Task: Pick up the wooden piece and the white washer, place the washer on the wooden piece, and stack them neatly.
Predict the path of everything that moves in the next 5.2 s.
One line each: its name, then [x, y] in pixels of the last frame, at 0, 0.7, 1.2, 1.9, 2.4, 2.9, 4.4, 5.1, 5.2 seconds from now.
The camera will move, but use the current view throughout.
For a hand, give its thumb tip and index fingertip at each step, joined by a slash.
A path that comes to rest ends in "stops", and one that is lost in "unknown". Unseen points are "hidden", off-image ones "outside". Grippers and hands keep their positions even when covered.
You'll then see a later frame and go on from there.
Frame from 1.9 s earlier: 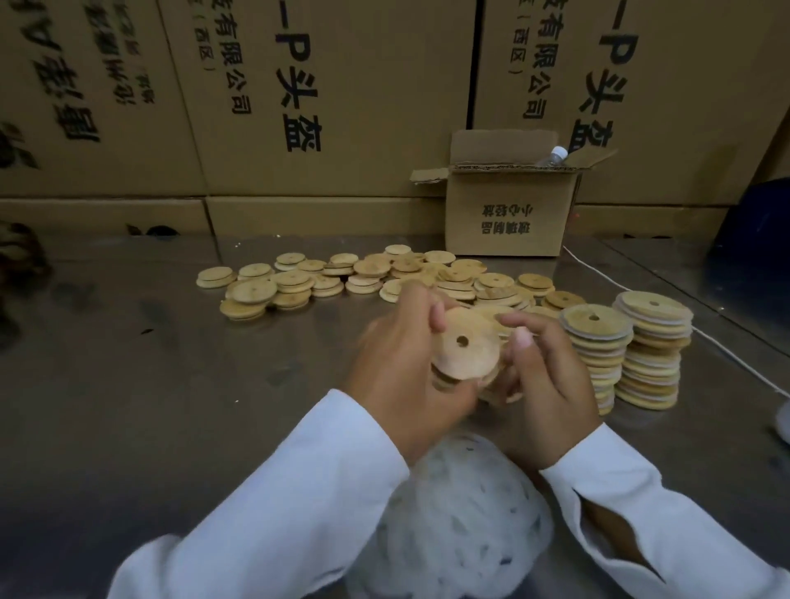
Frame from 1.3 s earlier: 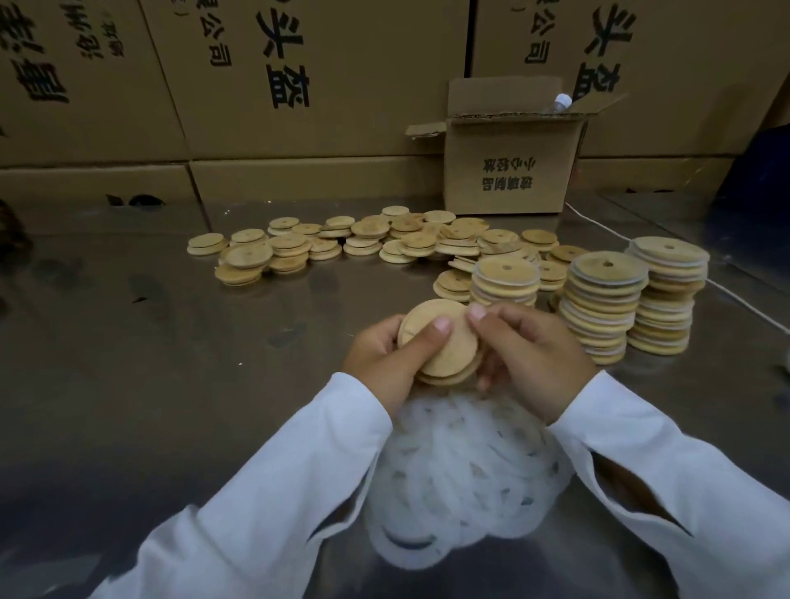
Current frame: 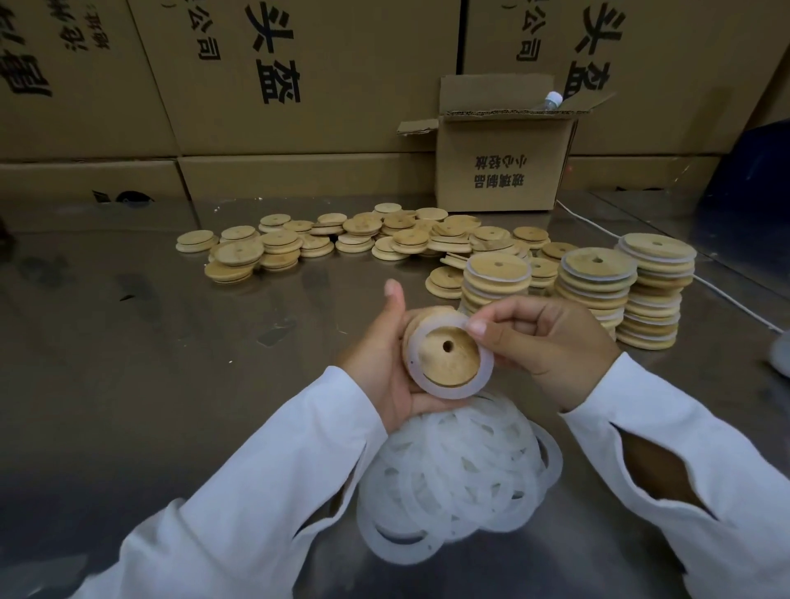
wooden disc with hole: [446, 350] [457, 348] [451, 339] [454, 341] [438, 345] [439, 337] [432, 322] [445, 345] [443, 349]
white ring washer: [449, 354] [457, 339] [451, 334] [453, 339] [437, 345] [440, 339] [432, 324] [451, 345] [449, 349]
left hand: [401, 277]/[464, 315] [449, 325]/[465, 323] [439, 317]/[456, 309] [455, 339]/[456, 317] [448, 330]/[449, 318] [444, 326]/[449, 316] [433, 314]/[438, 297] [454, 333]/[447, 312] [455, 334]/[457, 322]
right hand: [465, 326]/[465, 325] [478, 309]/[473, 314] [475, 309]/[472, 316] [475, 308]/[473, 315] [463, 322]/[463, 326] [469, 312]/[470, 317] [463, 318]/[469, 320] [475, 312]/[477, 322] [468, 317]/[471, 327]

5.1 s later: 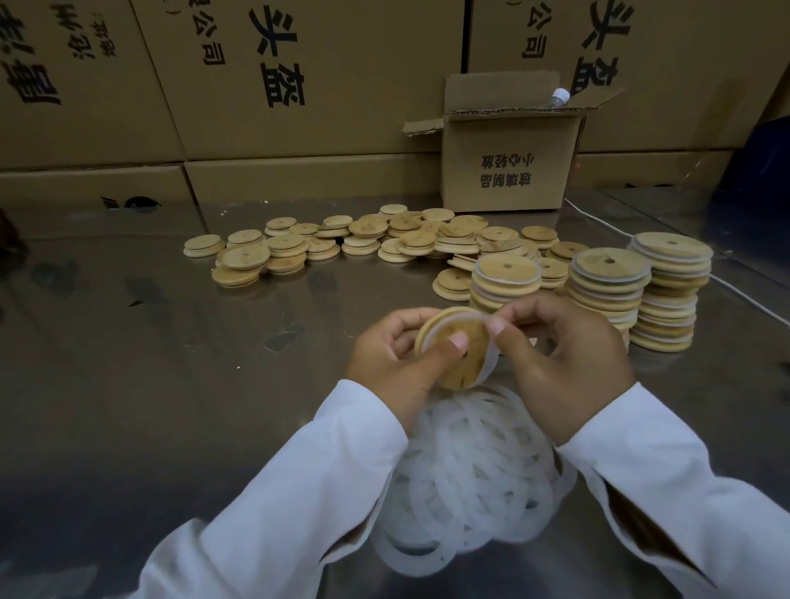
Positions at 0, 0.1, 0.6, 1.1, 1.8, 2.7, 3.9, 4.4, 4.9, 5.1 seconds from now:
wooden disc with hole: [454, 350] [452, 354] [454, 351] [446, 347] [447, 361] [436, 344] [430, 349] [434, 349] [617, 231] [617, 253]
white ring washer: [460, 350] [458, 354] [458, 351] [451, 348] [447, 358] [438, 344] [430, 349] [434, 349] [617, 235] [617, 257]
left hand: [463, 337]/[455, 316] [464, 339]/[466, 326] [451, 331]/[465, 326] [454, 330]/[455, 322] [446, 332]/[456, 323] [429, 317]/[436, 309] [433, 316]/[435, 311] [446, 321]/[443, 313] [441, 313]/[443, 305] [426, 308]/[430, 303]
right hand: [485, 316]/[487, 327] [477, 321]/[481, 332] [482, 315]/[481, 326] [474, 320]/[480, 327] [467, 333]/[474, 342] [472, 324]/[477, 337] [464, 342]/[462, 349] [450, 354]/[455, 350] [627, 242]/[621, 263] [628, 253]/[627, 282]

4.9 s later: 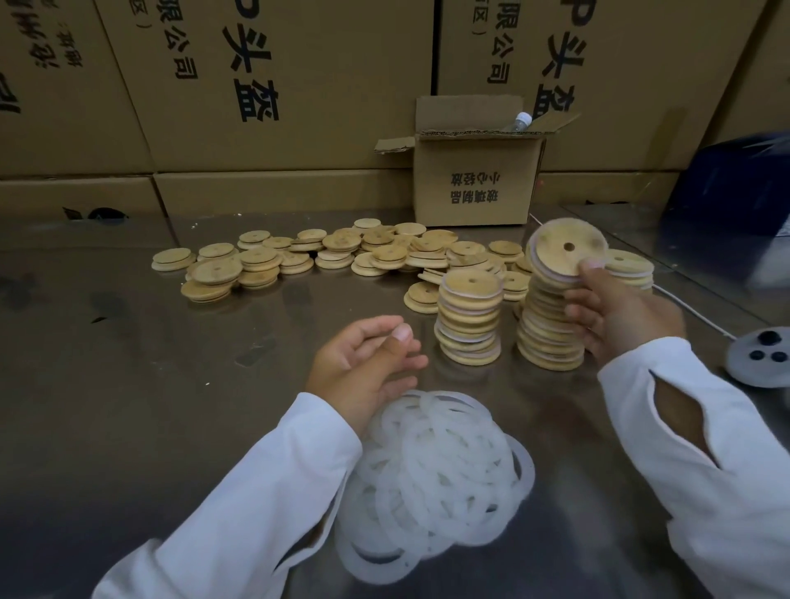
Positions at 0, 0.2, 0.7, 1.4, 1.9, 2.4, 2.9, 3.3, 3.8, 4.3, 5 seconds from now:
wooden disc with hole: [568, 249] [570, 269] [561, 270] stops
white ring washer: [568, 253] [570, 273] [562, 273] stops
wooden disc with hole: [425, 294] [425, 294] [425, 294] [425, 294] [425, 294] [425, 292] [391, 326] [412, 353] [391, 341] [389, 343] [414, 362]
left hand: [407, 327]/[410, 319] [394, 322]/[397, 318] [397, 325]/[400, 321] [392, 333]/[398, 329] [414, 311]/[400, 291] [437, 302]/[410, 273] [407, 356]/[388, 286] [437, 356]/[385, 285] [388, 327]/[398, 335] [386, 323]/[396, 322] [400, 315]/[424, 330]
right hand: [577, 260]/[572, 279] [579, 269]/[579, 296] [575, 290]/[563, 288] [446, 346]/[471, 358] [431, 353]/[458, 365] [436, 351]/[460, 359] [443, 316]/[465, 317] [431, 332]/[436, 345] [434, 382]/[435, 386] [432, 392]/[434, 394] [436, 332]/[442, 331]

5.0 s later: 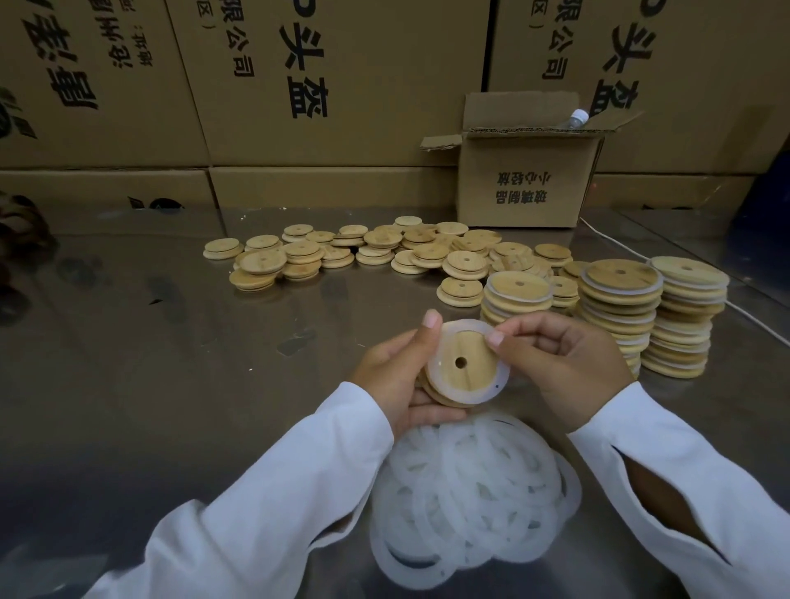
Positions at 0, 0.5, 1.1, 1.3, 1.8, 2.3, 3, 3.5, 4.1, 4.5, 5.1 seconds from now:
wooden disc with hole: [462, 364] [467, 364] [462, 353] [457, 349] [455, 352] [448, 375] [442, 361] [449, 349] [453, 370] [447, 356] [434, 347]
white ring washer: [469, 362] [468, 359] [463, 349] [459, 345] [455, 347] [448, 374] [443, 357] [449, 348] [457, 369] [450, 356] [437, 347]
left hand: [446, 315]/[468, 332] [464, 350]/[474, 339] [454, 342]/[470, 337] [449, 338]/[464, 328] [453, 345]/[461, 338] [471, 358]/[465, 351] [440, 337]/[453, 333] [470, 347]/[453, 324] [466, 349]/[471, 339] [464, 340]/[463, 321] [447, 329]/[444, 318]
right hand: [481, 334]/[488, 334] [488, 325]/[491, 332] [488, 327]/[490, 335] [488, 328]/[490, 335] [483, 329]/[487, 330] [476, 345]/[471, 349] [472, 334]/[475, 343] [484, 336]/[485, 344] [476, 339]/[480, 347] [480, 329]/[481, 339] [468, 340]/[474, 337]

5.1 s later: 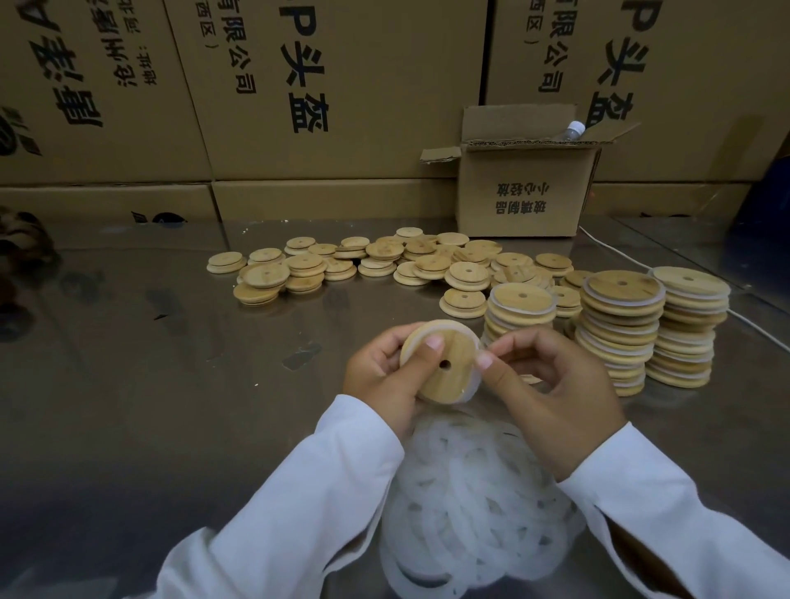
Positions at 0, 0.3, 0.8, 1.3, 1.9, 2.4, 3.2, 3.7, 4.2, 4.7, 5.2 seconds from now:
wooden disc with hole: [442, 363] [458, 387] [461, 391] [443, 373] [435, 366] [462, 360] [535, 279] [532, 289] stops
white ring washer: [444, 363] [458, 387] [463, 389] [446, 373] [435, 366] [461, 362] [533, 283] [532, 293] stops
wooden disc with hole: [469, 273] [469, 273] [469, 273] [469, 273] [469, 273] [469, 273] [469, 273] [469, 273] [471, 276] [437, 268] [426, 358]
left hand: [453, 343]/[449, 331] [459, 365]/[461, 348] [465, 362]/[473, 354] [439, 344]/[450, 336] [430, 336]/[439, 333] [435, 349]/[443, 341] [519, 259]/[513, 265] [455, 251]/[471, 252] [469, 261]/[432, 274] [437, 251]/[431, 252] [419, 338]/[423, 342]
right hand: [474, 354]/[480, 351] [483, 358]/[482, 367] [488, 354]/[485, 367] [481, 356]/[480, 366] [467, 366]/[475, 360] [483, 351]/[487, 351] [491, 348]/[493, 360] [475, 366]/[480, 371] [492, 416]/[509, 414] [485, 375]/[481, 388] [489, 439]/[489, 432]

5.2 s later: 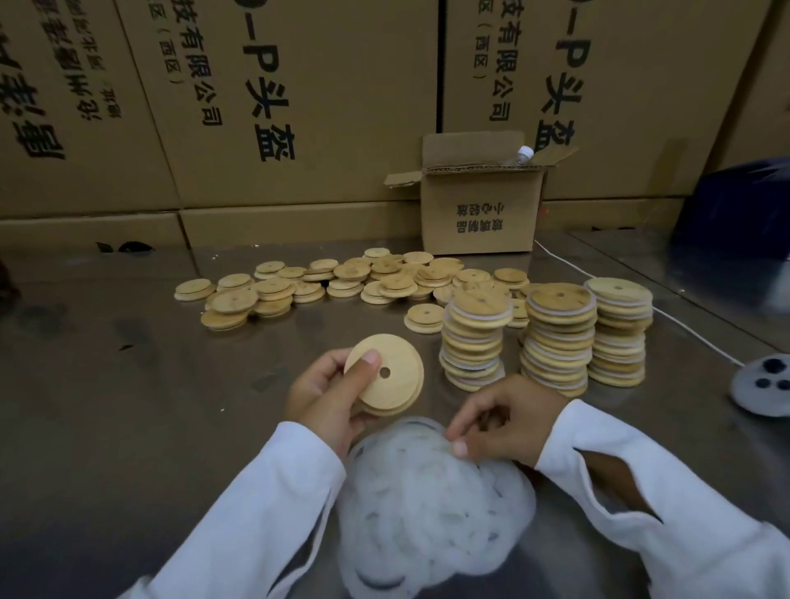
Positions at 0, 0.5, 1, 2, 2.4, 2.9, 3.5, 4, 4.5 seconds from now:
wooden disc with hole: [384, 373] [388, 379] [431, 398] [427, 393] [423, 384] [410, 384] [406, 398] [399, 382] [395, 377]
white ring washer: hidden [427, 424] [426, 392] [424, 387] [423, 381] [407, 385] [406, 396] [400, 382] [396, 378]
left hand: [376, 355]/[379, 358] [380, 357]/[391, 360] [427, 382]/[442, 379] [415, 378]/[434, 373] [410, 372]/[429, 366] [419, 374]/[421, 367] [417, 380]/[416, 370] [398, 365]/[409, 357] [391, 362]/[399, 356]
right hand: [443, 446]/[442, 440] [433, 397]/[453, 402] [445, 365]/[446, 369] [447, 358]/[446, 367] [448, 356]/[445, 365] [436, 376]/[436, 368] [431, 376]/[431, 386] [429, 371]/[433, 379] [424, 374]/[430, 386]

